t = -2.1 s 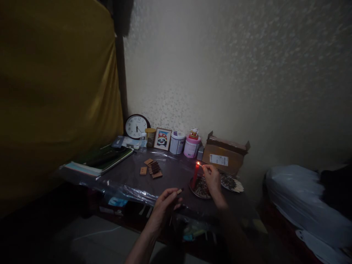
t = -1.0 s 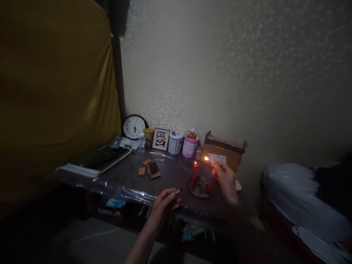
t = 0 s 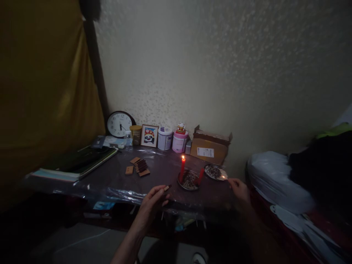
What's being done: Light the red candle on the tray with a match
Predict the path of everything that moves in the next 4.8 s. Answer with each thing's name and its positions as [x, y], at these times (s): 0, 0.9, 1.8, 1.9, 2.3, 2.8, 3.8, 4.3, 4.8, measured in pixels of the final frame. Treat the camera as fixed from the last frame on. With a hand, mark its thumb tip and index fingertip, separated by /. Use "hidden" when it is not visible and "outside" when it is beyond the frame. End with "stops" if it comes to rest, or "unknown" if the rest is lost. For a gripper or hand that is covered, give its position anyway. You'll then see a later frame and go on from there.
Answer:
small brown matchbox: [166, 188] [167, 189] [168, 190] [169, 190] [172, 196] [176, 201] stops
wooden match: [226, 179] [218, 177] [220, 172] hidden hidden hidden hidden hidden hidden
left hand: [163, 189]/[165, 187] [165, 190]/[166, 188] [164, 190]/[166, 189] [164, 191]/[166, 189] [170, 198]/[171, 194] [175, 205]/[174, 199] [174, 203]/[173, 196] stops
right hand: [229, 179]/[228, 181] [221, 177]/[220, 179] [221, 174]/[220, 176] [221, 175]/[220, 176] [181, 196]/[179, 199] [178, 206]/[177, 201] [176, 205]/[175, 198] stops

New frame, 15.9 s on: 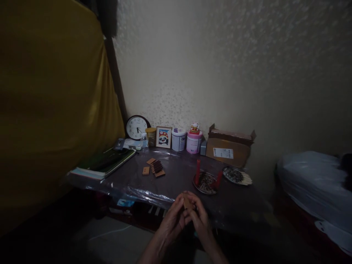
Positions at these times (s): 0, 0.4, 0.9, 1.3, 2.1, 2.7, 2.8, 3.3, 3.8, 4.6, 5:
small brown matchbox: [188, 202] [188, 203] [189, 211] [189, 212] [186, 214] stops
left hand: [183, 199]/[187, 195] [182, 198]/[186, 194] [185, 203]/[193, 201] [185, 205]/[194, 204] [185, 205]/[192, 204] stops
right hand: [190, 206]/[187, 195] [189, 207]/[188, 194] [196, 202]/[195, 207] [198, 202]/[198, 206] [196, 212]/[193, 214] [196, 215]/[193, 216] [196, 215]/[192, 216] [197, 215]/[195, 219] [196, 216]/[193, 219] [199, 216]/[196, 218] [200, 214]/[197, 217]

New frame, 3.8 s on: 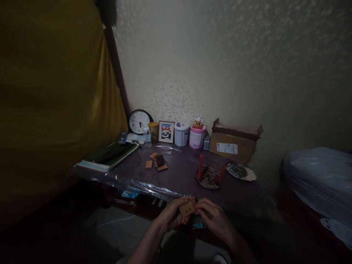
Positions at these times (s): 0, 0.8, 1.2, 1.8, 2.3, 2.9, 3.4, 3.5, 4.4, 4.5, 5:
small brown matchbox: [188, 208] [188, 207] [188, 208] [187, 200] [186, 199] [187, 201] [190, 196] [191, 196] [194, 196] stops
wooden match: hidden [197, 208] [197, 207] [202, 197] [194, 198] hidden hidden hidden [212, 190] [211, 191] [199, 195]
left hand: [187, 199]/[194, 198] [187, 198]/[193, 197] [187, 199]/[193, 197] [186, 196]/[190, 188] [184, 193]/[187, 188] [188, 194]/[188, 193] [191, 195]/[189, 189] [192, 197]/[190, 189] [192, 200]/[192, 193] stops
right hand: [198, 210]/[195, 212] [201, 209]/[198, 212] [202, 208]/[199, 210] [204, 200]/[204, 202] [193, 202]/[196, 205] [187, 210]/[186, 214] [196, 201]/[198, 205] [196, 202]/[198, 205] [210, 192]/[212, 188] [211, 192]/[213, 189] [206, 198]/[203, 197]

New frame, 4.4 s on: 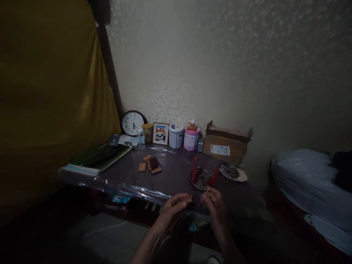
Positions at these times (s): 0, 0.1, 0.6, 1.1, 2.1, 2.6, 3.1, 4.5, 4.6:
small brown matchbox: [188, 199] [189, 199] [188, 198] [190, 198] [186, 206] [185, 207] [189, 211] [176, 209] [172, 210]
wooden match: [206, 192] [205, 193] [193, 198] [194, 199] [194, 206] [205, 195] [194, 208] [205, 194] [207, 193]
left hand: [186, 203]/[187, 196] [186, 203]/[187, 196] [186, 201]/[186, 195] [186, 200]/[186, 196] [181, 211]/[180, 203] [180, 212]/[180, 205] [184, 216]/[184, 210] [170, 213]/[172, 209] [166, 215]/[168, 209]
right hand: [204, 194]/[206, 190] [205, 194]/[207, 190] [200, 200]/[197, 199] [200, 203]/[195, 199] [205, 210]/[199, 208] [211, 201]/[206, 198] [203, 213]/[199, 213] [213, 198]/[209, 198] [215, 198]/[212, 197]

